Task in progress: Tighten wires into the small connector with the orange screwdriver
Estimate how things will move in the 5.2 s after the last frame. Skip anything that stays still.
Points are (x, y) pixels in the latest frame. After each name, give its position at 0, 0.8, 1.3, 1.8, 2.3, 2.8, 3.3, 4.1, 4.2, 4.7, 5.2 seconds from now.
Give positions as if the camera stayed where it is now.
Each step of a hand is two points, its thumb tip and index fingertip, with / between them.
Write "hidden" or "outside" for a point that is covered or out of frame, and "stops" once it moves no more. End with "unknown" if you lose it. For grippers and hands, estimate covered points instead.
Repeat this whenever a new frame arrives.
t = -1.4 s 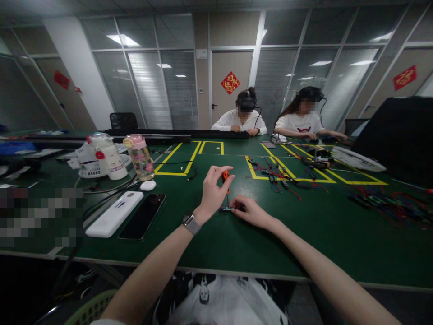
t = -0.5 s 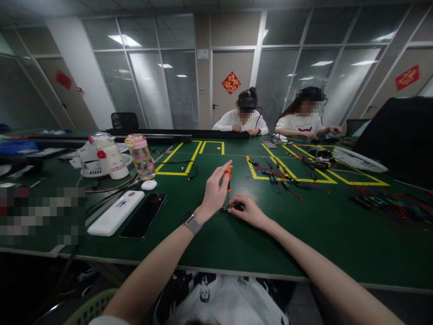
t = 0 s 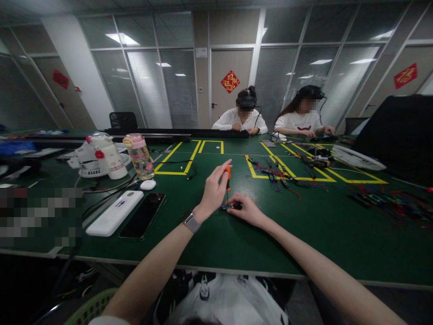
left hand: (228, 173)/(233, 160) (231, 174)/(237, 162) (231, 174)/(238, 162) (231, 174)/(239, 166) (233, 176)/(242, 168) (237, 178)/(241, 173) (233, 176)/(241, 167) (238, 178)/(241, 174) (237, 177)/(241, 172) (239, 179)/(241, 173) (236, 177)/(238, 173)

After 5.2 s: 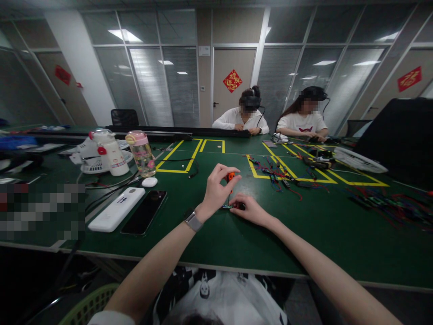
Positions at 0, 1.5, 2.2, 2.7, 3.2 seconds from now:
left hand: (239, 176)/(240, 172) (235, 175)/(237, 170) (226, 171)/(233, 162) (229, 172)/(234, 163) (236, 175)/(238, 168)

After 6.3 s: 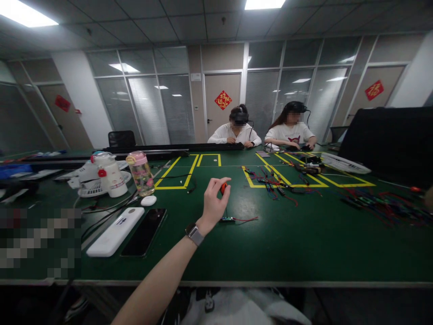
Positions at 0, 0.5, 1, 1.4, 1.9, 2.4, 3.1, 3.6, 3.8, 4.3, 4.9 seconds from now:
orange and black screwdriver: (225, 194) (224, 195) (229, 194) (231, 188) (230, 197) (231, 198) stops
left hand: (228, 186)/(231, 180) (226, 186)/(231, 178) (233, 187)/(231, 181) (229, 195)/(231, 178) (185, 216)/(177, 205) (185, 217)/(177, 206) (187, 223)/(178, 213) stops

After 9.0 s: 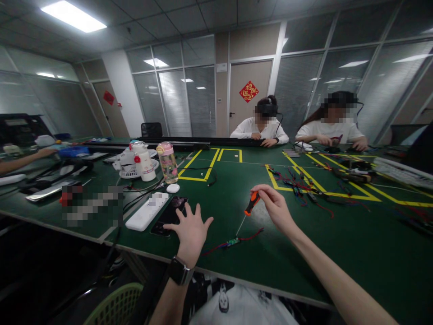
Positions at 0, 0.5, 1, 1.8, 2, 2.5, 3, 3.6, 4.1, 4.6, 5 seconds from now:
orange and black screwdriver: (248, 210) (265, 199) (267, 200) (257, 205) (257, 205) (253, 206) stops
small connector board with wires: (231, 243) (239, 251) (239, 232) (242, 227) (242, 227) (243, 228) (250, 229) (246, 228) stops
left hand: (207, 215)/(198, 204) (245, 252)/(237, 240) (234, 234)/(237, 234) (238, 228)/(242, 226) (238, 228)/(242, 227) (238, 228)/(243, 227) (240, 228)/(244, 225) (212, 220)/(200, 205) stops
right hand: (260, 188)/(254, 189) (276, 181)/(271, 178) (278, 181)/(275, 181) (268, 188)/(263, 186) (269, 188)/(264, 186) (263, 191)/(258, 185) (251, 196)/(247, 194) (254, 195)/(249, 192) (258, 192)/(252, 190) stops

